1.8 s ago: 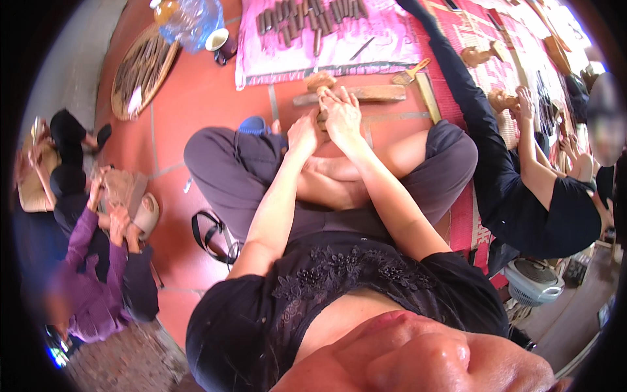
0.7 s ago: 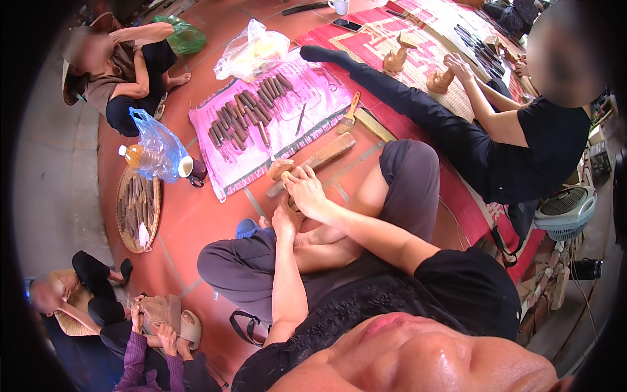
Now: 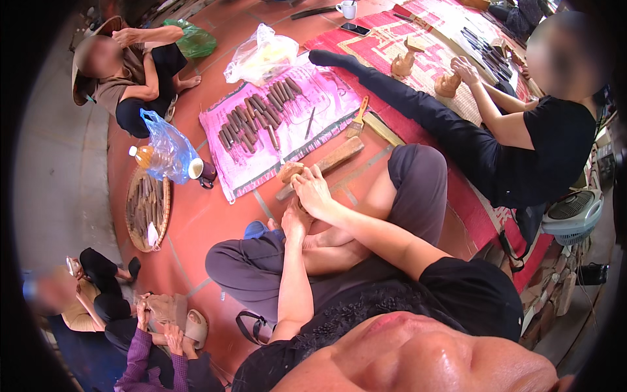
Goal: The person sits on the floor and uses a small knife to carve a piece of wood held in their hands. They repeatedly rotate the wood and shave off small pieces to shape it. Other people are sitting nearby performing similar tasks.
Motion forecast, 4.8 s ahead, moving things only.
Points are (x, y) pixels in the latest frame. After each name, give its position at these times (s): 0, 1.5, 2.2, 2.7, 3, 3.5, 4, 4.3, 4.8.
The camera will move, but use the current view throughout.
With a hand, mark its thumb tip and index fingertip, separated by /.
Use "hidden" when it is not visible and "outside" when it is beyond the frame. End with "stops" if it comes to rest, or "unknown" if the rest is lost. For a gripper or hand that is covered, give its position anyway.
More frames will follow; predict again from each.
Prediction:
carved wooden figurine: (299, 188) (302, 191) (301, 192) (295, 199) (295, 190) (285, 188) (275, 190) (276, 188) (282, 190)
small piece of sandpaper: hidden hidden hidden (308, 187) (316, 175) (300, 180) (291, 191) (307, 189) hidden
left hand: (314, 208)/(299, 197) (320, 211)/(300, 197) (323, 210)/(296, 197) (295, 190)/(292, 192) (276, 186)/(287, 188) (263, 184)/(278, 177) (254, 189)/(267, 181) (256, 188)/(266, 180) (258, 188)/(279, 179)
right hand: (298, 189)/(296, 183) (305, 189)/(296, 181) (314, 186)/(307, 183) (313, 182)/(310, 181) (318, 171)/(314, 169) (309, 184)/(299, 181) (310, 200)/(294, 196) (321, 195)/(303, 189) (294, 191)/(285, 177)

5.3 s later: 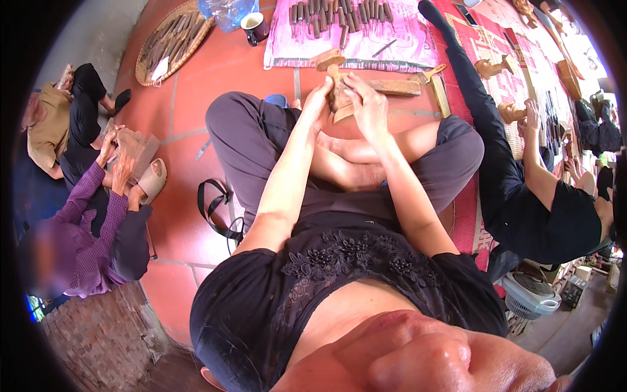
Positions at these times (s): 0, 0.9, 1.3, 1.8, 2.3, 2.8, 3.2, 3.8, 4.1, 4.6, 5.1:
small piece of sandpaper: hidden (347, 68) (345, 71) (342, 78) (340, 85) (340, 85) (341, 85) (341, 85) (347, 79) (342, 82) (339, 82)
left hand: (326, 77)/(341, 78) (311, 84)/(340, 84) (326, 80)/(339, 81) (320, 80)/(327, 82) (316, 80)/(322, 84) (321, 86)/(327, 91) (322, 88)/(326, 92) (320, 88)/(325, 91) (319, 87)/(327, 89) (315, 84)/(328, 86) (313, 81)/(331, 83)

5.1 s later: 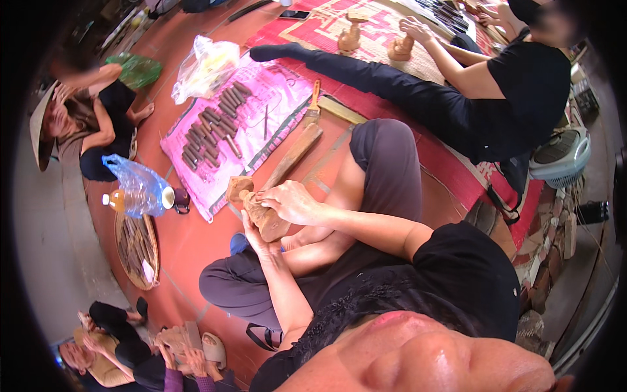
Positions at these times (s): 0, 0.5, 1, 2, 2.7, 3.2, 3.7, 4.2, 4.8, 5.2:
carved wooden figurine: (257, 209) (259, 206) (260, 209) (267, 208) (265, 204) (270, 200) (266, 198) (272, 196) stops
left hand: (243, 211)/(256, 197) (244, 211)/(255, 199) (244, 212)/(257, 200) (251, 207)/(260, 203) (253, 204)/(259, 201) (258, 203)/(264, 201) (258, 197)/(260, 197) (272, 198)/(262, 189) (280, 197)/(262, 188) (270, 197)/(264, 189)
right hand: (265, 199)/(261, 196) (267, 202)/(261, 196) (267, 205)/(263, 202) (267, 207)/(271, 205) (271, 202)/(267, 200) (275, 201)/(268, 197) (277, 203)/(270, 196) (281, 197)/(276, 192) (278, 188)/(275, 183) (277, 196)/(273, 189)

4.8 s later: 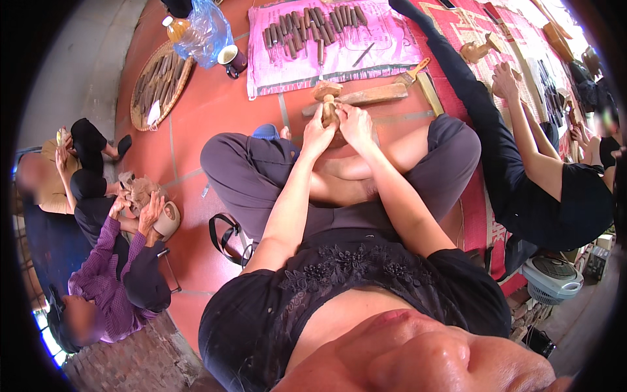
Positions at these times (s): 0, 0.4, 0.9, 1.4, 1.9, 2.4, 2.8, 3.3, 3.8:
left hand: (335, 119)/(323, 102) (326, 113)/(325, 103) stops
right hand: (339, 110)/(339, 105) (335, 115)/(335, 108) (334, 113)/(333, 111) (334, 111)/(333, 108) (333, 114)/(334, 112) (332, 119)/(332, 119) stops

